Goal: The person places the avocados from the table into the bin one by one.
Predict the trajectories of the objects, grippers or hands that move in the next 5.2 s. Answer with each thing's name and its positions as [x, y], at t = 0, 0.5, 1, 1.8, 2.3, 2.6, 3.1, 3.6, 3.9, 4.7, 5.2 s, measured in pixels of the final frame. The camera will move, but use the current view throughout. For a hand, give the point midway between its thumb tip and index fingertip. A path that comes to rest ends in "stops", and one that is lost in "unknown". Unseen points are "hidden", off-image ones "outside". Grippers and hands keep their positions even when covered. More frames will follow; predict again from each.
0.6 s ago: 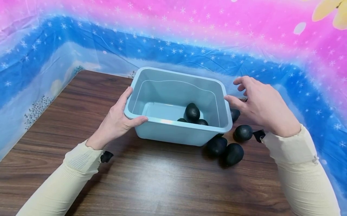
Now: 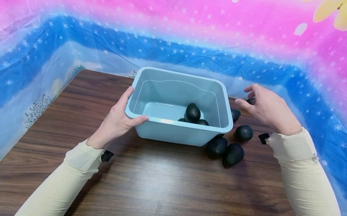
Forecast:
dark avocado: [244, 133] [244, 133] [244, 133] [244, 133] [243, 133] [243, 132] [242, 131] [247, 125] [249, 121] [255, 101] [255, 93]
right hand: [234, 97] [236, 108] [236, 118] [235, 132] [235, 133] [235, 129] [233, 126] [237, 122] [239, 116] [243, 97] [243, 88]

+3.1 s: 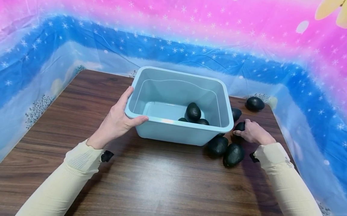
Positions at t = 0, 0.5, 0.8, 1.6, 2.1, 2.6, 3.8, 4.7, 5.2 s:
dark avocado: [242, 130] [248, 125] [250, 120] [256, 100] [256, 92] [245, 90] [227, 96] [222, 97] [219, 98]
right hand: [234, 125] [238, 122] [240, 115] [244, 96] [244, 88] [231, 89] [215, 95] [210, 95] [208, 97]

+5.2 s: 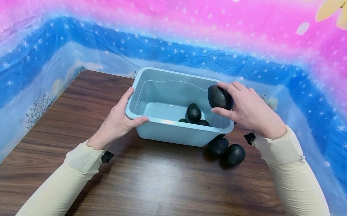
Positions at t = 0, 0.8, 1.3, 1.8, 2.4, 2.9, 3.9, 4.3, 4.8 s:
dark avocado: [220, 99] [153, 110] stops
right hand: [209, 98] [216, 95] [224, 94] [229, 93] [238, 94] [236, 97] [225, 112] [226, 114] [226, 114]

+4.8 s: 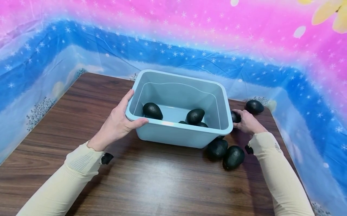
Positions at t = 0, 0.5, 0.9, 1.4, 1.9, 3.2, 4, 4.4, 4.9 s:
dark avocado: [235, 117] [236, 115] [238, 110] [244, 98] [242, 88] [220, 95] [169, 117] stops
right hand: [226, 116] [228, 114] [231, 108] [234, 96] [232, 86] [210, 92] [207, 96] [209, 96] [212, 96]

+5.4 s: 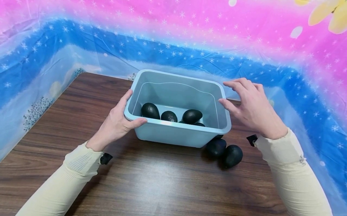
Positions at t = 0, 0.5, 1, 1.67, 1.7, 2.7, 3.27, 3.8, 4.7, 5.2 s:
dark avocado: [250, 107] [250, 107] [250, 107] [250, 107] [250, 107] [250, 107] [251, 111] [257, 114] [271, 95] [244, 99]
right hand: [216, 94] [228, 90] [249, 92] [257, 100] [257, 100] [244, 106] [245, 108] [251, 108] [267, 90] [239, 93]

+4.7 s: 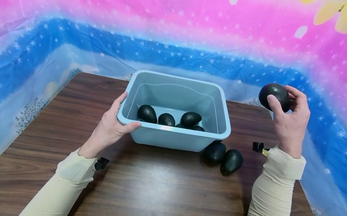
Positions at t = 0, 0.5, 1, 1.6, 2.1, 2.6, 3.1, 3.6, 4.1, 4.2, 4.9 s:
dark avocado: [274, 98] [245, 103] [228, 99] [218, 99] [187, 127] stops
dark avocado: [232, 162] [232, 162] [232, 162] [232, 162] [232, 162] [232, 162] [232, 162] [232, 162] [232, 161] [233, 160] [242, 151]
right hand: [270, 92] [239, 95] [221, 93] [210, 95] [208, 96] [227, 92] [236, 112] [228, 141] [227, 151] [227, 152] [232, 144]

